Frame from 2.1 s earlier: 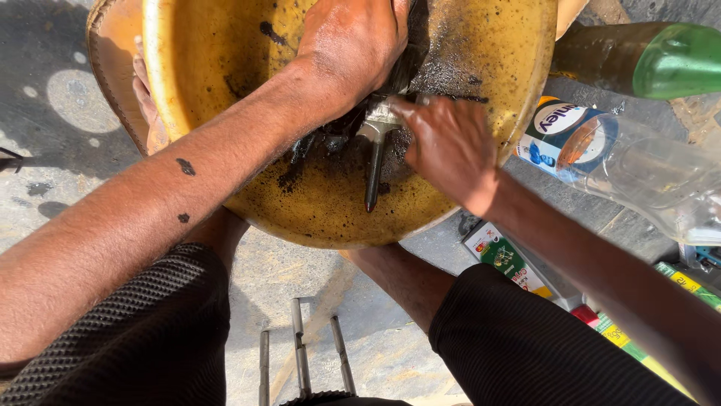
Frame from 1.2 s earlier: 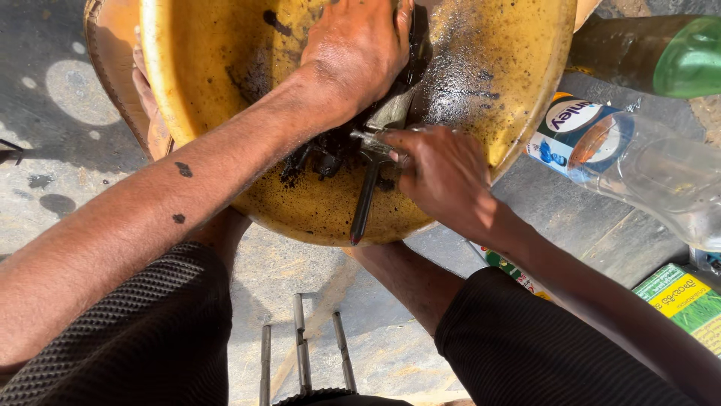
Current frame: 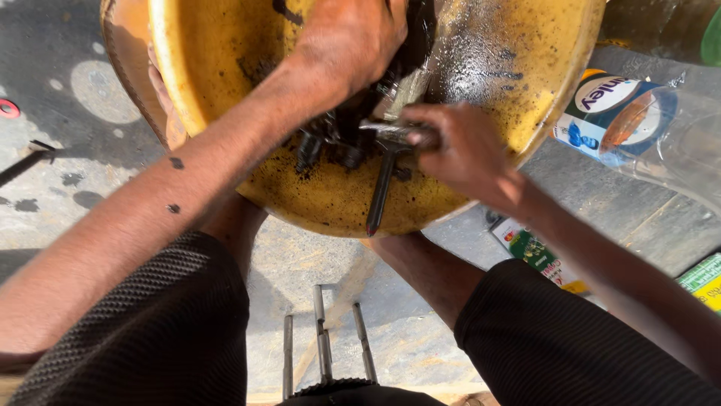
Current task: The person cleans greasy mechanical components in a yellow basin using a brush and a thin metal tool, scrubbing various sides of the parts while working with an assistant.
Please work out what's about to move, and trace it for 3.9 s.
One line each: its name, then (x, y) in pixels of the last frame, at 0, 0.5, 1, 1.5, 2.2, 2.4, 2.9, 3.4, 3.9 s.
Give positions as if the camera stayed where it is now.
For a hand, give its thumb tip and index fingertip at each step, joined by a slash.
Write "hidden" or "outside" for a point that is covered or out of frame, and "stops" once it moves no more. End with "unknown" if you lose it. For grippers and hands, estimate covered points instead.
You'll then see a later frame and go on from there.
blue-handled toothbrush: (411, 133) (411, 135) (432, 104) (433, 100) (416, 125) (445, 83) (452, 94) (444, 119) (436, 128)
right hand: (427, 142)/(404, 116) (428, 134)/(402, 120) (438, 125)/(412, 99) (441, 116)/(411, 99) (429, 131)/(401, 111) (439, 112)/(418, 89) (430, 117)/(415, 73) (430, 126)/(413, 84) (421, 147)/(417, 104)

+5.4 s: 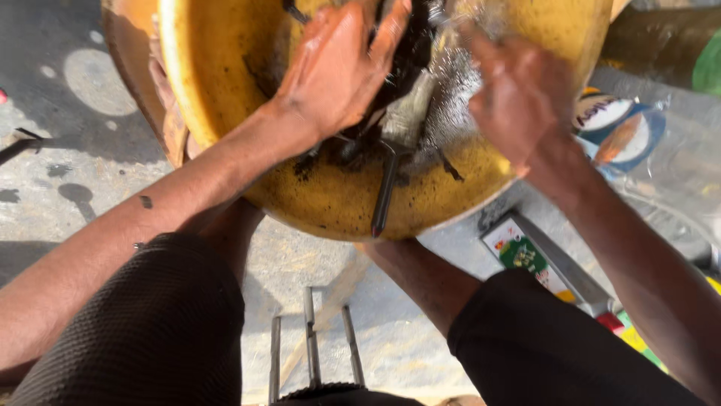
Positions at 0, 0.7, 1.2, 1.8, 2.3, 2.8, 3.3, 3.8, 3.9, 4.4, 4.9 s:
blue-handled toothbrush: (475, 41) (475, 65) (454, 106) (464, 104) (467, 89) (507, 67) (555, 46) (504, 84) (496, 103) (485, 78) (471, 113)
greasy metal housing: (400, 56) (411, 67) (414, 64) (421, 63) (429, 56) (423, 63) (417, 69) (419, 60) (413, 67) (404, 37) (419, 27)
left hand: (381, 40)/outside (407, 42)/(413, 4) (409, 34)/(402, 2) (418, 29)/outside (427, 22)/(421, 7) unknown
right hand: (486, 90)/(457, 40) (487, 90)/(468, 66) (474, 121)/(456, 79) (495, 77)/(497, 29) (467, 117)/(468, 68) (478, 100)/(483, 80) (485, 92)/(477, 59) (458, 95)/(466, 56) (455, 116)/(455, 84) (495, 104)/(472, 63) (397, 190)/(373, 163)

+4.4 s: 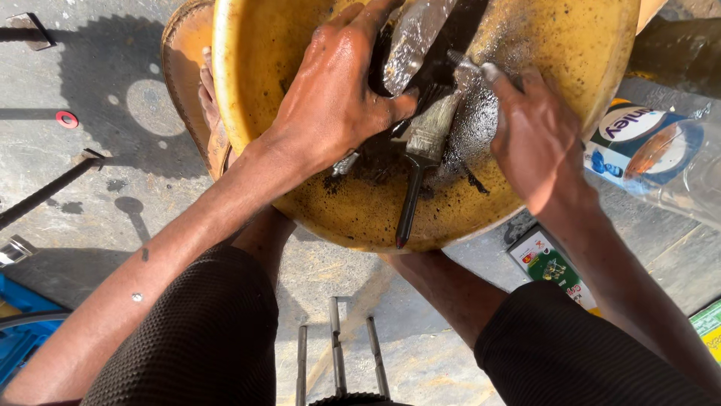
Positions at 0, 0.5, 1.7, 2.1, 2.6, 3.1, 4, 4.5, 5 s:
blue-handled toothbrush: (501, 86) (496, 126) stops
dark-handled paintbrush: (419, 161) (411, 161) (456, 159) (433, 180) (464, 133) (452, 158) (546, 87) (542, 69) (558, 71)
greasy metal housing: (419, 47) (434, 38) (431, 46) (431, 49) (422, 59) (429, 48) (441, 60) (442, 61) (447, 63)
left hand: (406, 103)/outside (398, 103)/outside (373, 123)/(385, 14) (377, 119)/(386, 7) (379, 122)/(387, 12) (379, 126)/(391, 11) (394, 112)/(402, 31) (388, 110)/(397, 30) (396, 105)/(410, 27)
right hand: (513, 110)/(489, 70) (413, 195)/(390, 169) (442, 116)/(438, 107) (442, 118)/(434, 107) (446, 117)/(439, 104) (433, 124)/(430, 116) (511, 69)/(533, 44) (505, 50)/(510, 55) (514, 34)/(535, 15)

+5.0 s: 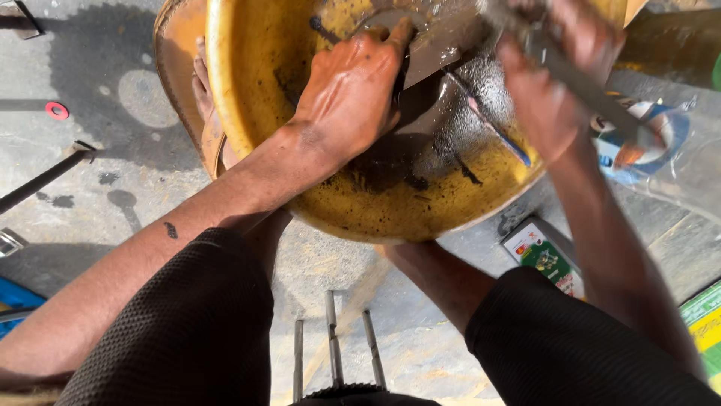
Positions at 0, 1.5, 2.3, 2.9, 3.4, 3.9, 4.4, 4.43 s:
dark-handled paintbrush: (545, 51) (534, 45) (537, 71) (548, 105) (544, 132) (391, 179) stops
greasy metal housing: (437, 47) (431, 40) (435, 51) (431, 64) (433, 57) (441, 40) stops
left hand: (388, 91)/(400, 11) (382, 97)/(393, 13) (399, 102)/(399, 23) (389, 105)/(402, 34) (377, 100)/(404, 29) (392, 100)/(389, 23) (390, 110)/(381, 30) (391, 110)/(381, 28)
right hand: (503, 16)/outside (485, 40)/(514, 11) (485, 58)/(541, 23) (472, 65)/(519, 38) (479, 111)/(506, 72) (453, 175)/(443, 126) (451, 132)/(454, 112) (448, 133)/(457, 111)

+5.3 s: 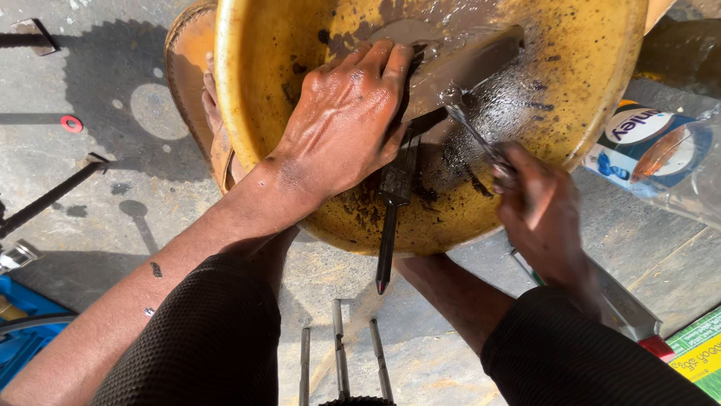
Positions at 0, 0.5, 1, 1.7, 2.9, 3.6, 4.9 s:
blue-handled toothbrush: (493, 156) (517, 129) (506, 141) (502, 149) (536, 183) (511, 157) (502, 99)
greasy metal housing: (442, 77) (451, 100) (448, 106) (450, 109) (435, 54) (427, 43) (435, 56)
left hand: (393, 118)/(392, 53) (386, 72)/(404, 40) (426, 150)/(450, 114) (405, 127)/(408, 96) (402, 79)/(394, 40) (403, 103)/(370, 14) (402, 115)/(386, 40)
right hand: (507, 187)/(502, 159) (529, 135)/(519, 125) (508, 150)/(510, 132) (506, 165)/(507, 147) (543, 188)/(522, 194) (508, 170)/(503, 146) (517, 165)/(497, 142)

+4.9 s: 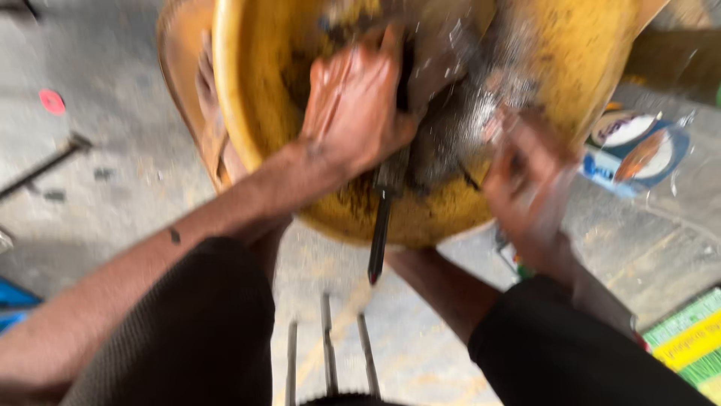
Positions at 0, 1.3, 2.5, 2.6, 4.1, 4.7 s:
blue-handled toothbrush: (496, 96) (522, 68) (488, 107) (474, 101) (485, 120) (467, 166)
greasy metal housing: (430, 56) (431, 55) (427, 78) (430, 75) (417, 93) (401, 102)
left hand: (398, 113)/(383, 39) (395, 116)/(382, 41) (394, 125)/(393, 35) (394, 126)/(395, 56) (397, 134)/(410, 103) (369, 147)/(390, 118)
right hand: (507, 163)/(488, 141) (504, 118)/(508, 88) (494, 128)/(502, 108) (487, 135)/(490, 106) (488, 159)/(499, 97) (479, 199)/(474, 142)

